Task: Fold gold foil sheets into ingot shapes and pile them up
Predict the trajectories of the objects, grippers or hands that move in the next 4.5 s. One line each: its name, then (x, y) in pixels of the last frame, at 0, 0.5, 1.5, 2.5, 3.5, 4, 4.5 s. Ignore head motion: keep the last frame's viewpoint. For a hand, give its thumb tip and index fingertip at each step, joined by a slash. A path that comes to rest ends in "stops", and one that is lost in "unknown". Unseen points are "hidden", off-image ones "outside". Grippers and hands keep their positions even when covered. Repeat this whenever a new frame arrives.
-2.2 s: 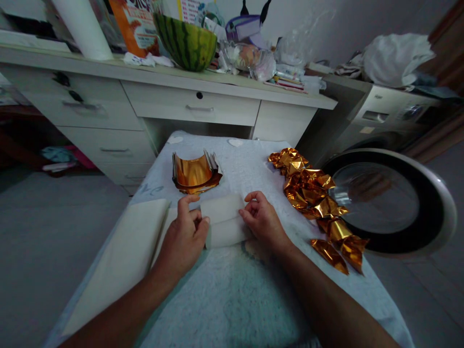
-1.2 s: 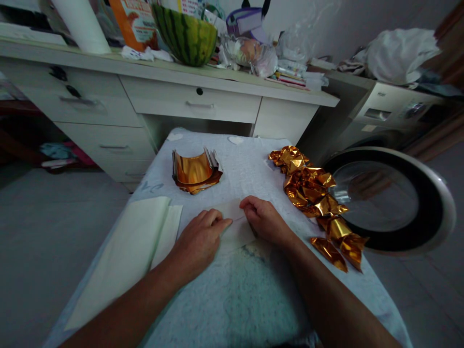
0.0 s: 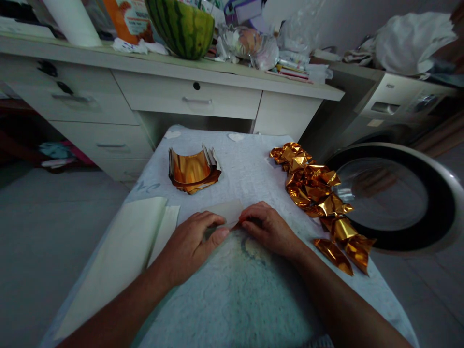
gold foil sheet with white backing: (230, 217) (231, 219) (229, 218) (227, 221) (227, 225) stops
left hand: (225, 230)/(227, 226) (217, 225)/(216, 231) (216, 225)/(218, 228) (216, 223)/(218, 203) (216, 223)/(219, 223) stops
right hand: (243, 223)/(239, 227) (242, 217)/(245, 220) (243, 215)/(244, 212) (242, 222)/(246, 226) (240, 220)/(241, 224) stops

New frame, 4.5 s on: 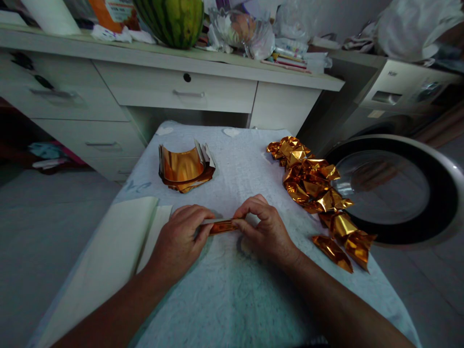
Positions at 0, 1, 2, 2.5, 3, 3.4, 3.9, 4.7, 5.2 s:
gold foil sheet with white backing: (221, 225) (221, 223) (222, 220) (221, 217) (222, 216) (223, 215) (221, 216) (219, 221) (219, 222)
left hand: (210, 223)/(214, 225) (213, 226)/(217, 224) (209, 223)/(212, 213) (227, 241)/(235, 233) (222, 244)/(236, 230) (220, 244)/(238, 230) (221, 243)/(237, 230) (206, 235)/(209, 236) (200, 236)/(209, 235)
right hand: (234, 219)/(237, 224) (237, 218)/(240, 221) (239, 217)/(238, 206) (239, 218)/(238, 206) (240, 217)/(240, 205) (243, 217)/(240, 205) (238, 216)/(229, 215) (220, 228)/(227, 216) (212, 234)/(226, 213)

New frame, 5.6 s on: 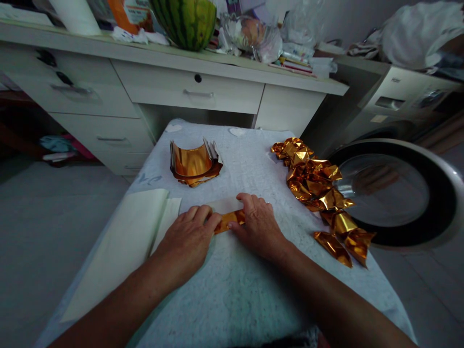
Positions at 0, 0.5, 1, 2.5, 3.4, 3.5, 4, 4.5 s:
gold foil sheet with white backing: (226, 216) (229, 213) (229, 214) (229, 214) (230, 211) (229, 210) (232, 207) (228, 218)
left hand: (209, 229)/(219, 226) (207, 229)/(220, 223) (219, 226)/(219, 224) (207, 232)/(219, 225) (218, 222)/(224, 222) (215, 218)/(222, 218) (216, 218)/(228, 207) (221, 227)/(227, 217)
right hand: (232, 222)/(236, 200) (248, 218)/(251, 190) (247, 213)/(241, 209) (251, 219)/(249, 189) (247, 221)/(242, 218) (248, 220)/(242, 216) (252, 216)/(244, 216) (239, 227)/(234, 229)

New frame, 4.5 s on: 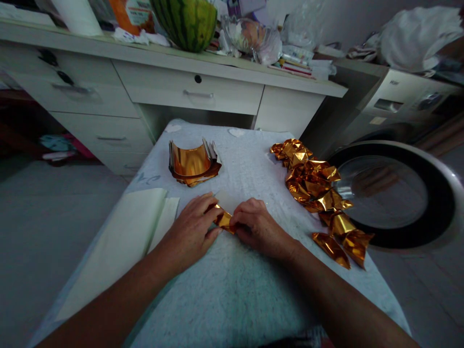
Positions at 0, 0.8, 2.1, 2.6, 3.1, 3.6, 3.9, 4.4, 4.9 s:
left hand: (218, 227)/(225, 217) (223, 224)/(224, 230) (220, 224)/(223, 228) (224, 221)/(224, 229) (224, 220)/(224, 225) (224, 221)/(224, 225) (223, 221)/(228, 221) (221, 223)/(233, 219) (222, 222)/(233, 220)
right hand: (237, 228)/(232, 229) (238, 226)/(237, 226) (240, 222)/(239, 226) (238, 221)/(240, 226) (239, 220)/(240, 226) (238, 220)/(240, 225) (238, 220)/(239, 225) (238, 220)/(239, 218) (229, 223)/(240, 217)

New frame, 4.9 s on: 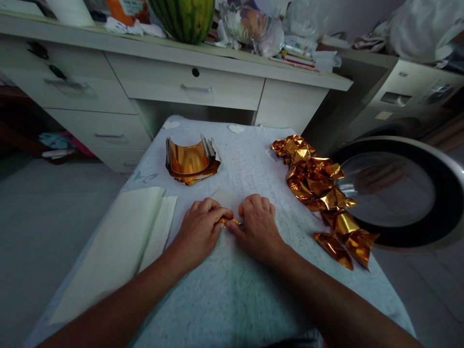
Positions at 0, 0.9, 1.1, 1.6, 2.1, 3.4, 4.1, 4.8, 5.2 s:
gold foil sheet with white backing: (228, 213) (227, 212) (227, 211) (227, 212) (227, 212) (224, 212) (227, 203) (232, 207) (231, 212)
left hand: (221, 221)/(233, 219) (215, 223)/(234, 218) (216, 223)/(234, 218) (217, 223)/(233, 220) (215, 225)/(233, 218) (212, 211)/(213, 192) (220, 214)/(218, 192) (217, 228)/(229, 199) (217, 225)/(228, 222)
right hand: (229, 222)/(240, 216) (246, 221)/(238, 206) (239, 219)/(241, 206) (230, 221)/(236, 201) (247, 221)/(241, 202) (238, 220)/(241, 196) (244, 202)/(246, 203) (246, 202)/(249, 199) (243, 209)/(239, 204)

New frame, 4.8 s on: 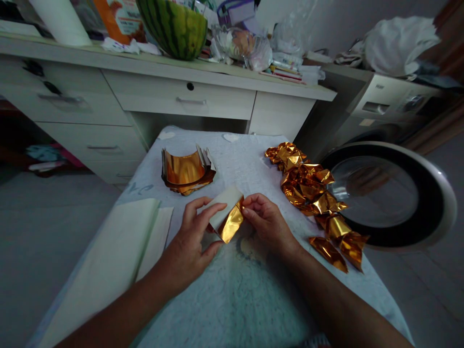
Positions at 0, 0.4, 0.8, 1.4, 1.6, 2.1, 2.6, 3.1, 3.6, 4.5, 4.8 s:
gold foil sheet with white backing: (228, 216) (227, 220) (229, 225) (225, 225) stops
left hand: (214, 238)/(225, 208) (213, 235)/(225, 231) (221, 243)/(230, 247) (217, 242)/(219, 247) (217, 243)/(216, 247) (215, 239)/(215, 245) (214, 237)/(214, 245) (214, 238)/(214, 245) (210, 239)/(216, 235) (214, 235)/(223, 234) (212, 237)/(224, 233)
right hand: (242, 210)/(244, 207) (239, 218)/(235, 212) (239, 224)/(231, 226) (231, 248)/(230, 240) (230, 243)/(227, 242) (227, 237)/(229, 241) (227, 234)/(229, 238) (228, 234)/(229, 237) (228, 234)/(229, 236) stops

